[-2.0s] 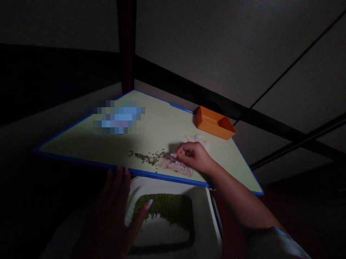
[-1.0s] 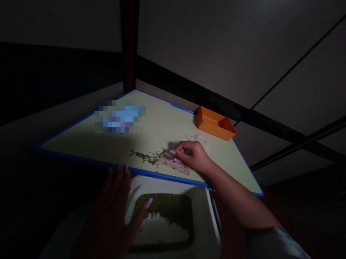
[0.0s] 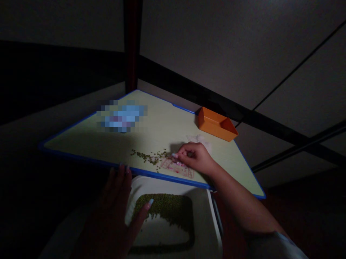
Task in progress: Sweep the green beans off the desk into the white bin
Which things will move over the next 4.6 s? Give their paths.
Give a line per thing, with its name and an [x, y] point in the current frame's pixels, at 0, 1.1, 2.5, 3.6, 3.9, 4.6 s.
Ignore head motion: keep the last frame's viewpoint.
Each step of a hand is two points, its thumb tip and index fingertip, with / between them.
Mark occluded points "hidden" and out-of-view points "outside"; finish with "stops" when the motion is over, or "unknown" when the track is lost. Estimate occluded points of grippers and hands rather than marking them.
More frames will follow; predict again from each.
left hand: [145, 204]/[130, 173] [146, 203]/[131, 173] [146, 205]/[129, 174] [140, 202]/[127, 174] [143, 203]/[130, 173] [137, 202]/[125, 175]
right hand: [174, 157]/[177, 161] [172, 161]/[176, 163] [171, 159]/[176, 163] [168, 158]/[172, 163] [169, 158]/[173, 163] [170, 159]/[170, 163]

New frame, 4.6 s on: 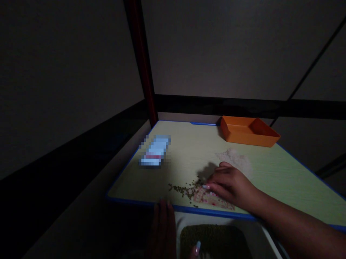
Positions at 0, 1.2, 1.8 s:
pink transparent protractor: [214, 199] [206, 198] [212, 200]
left hand: [186, 237]/[169, 209] [193, 243]/[175, 207] [192, 242]/[174, 207]

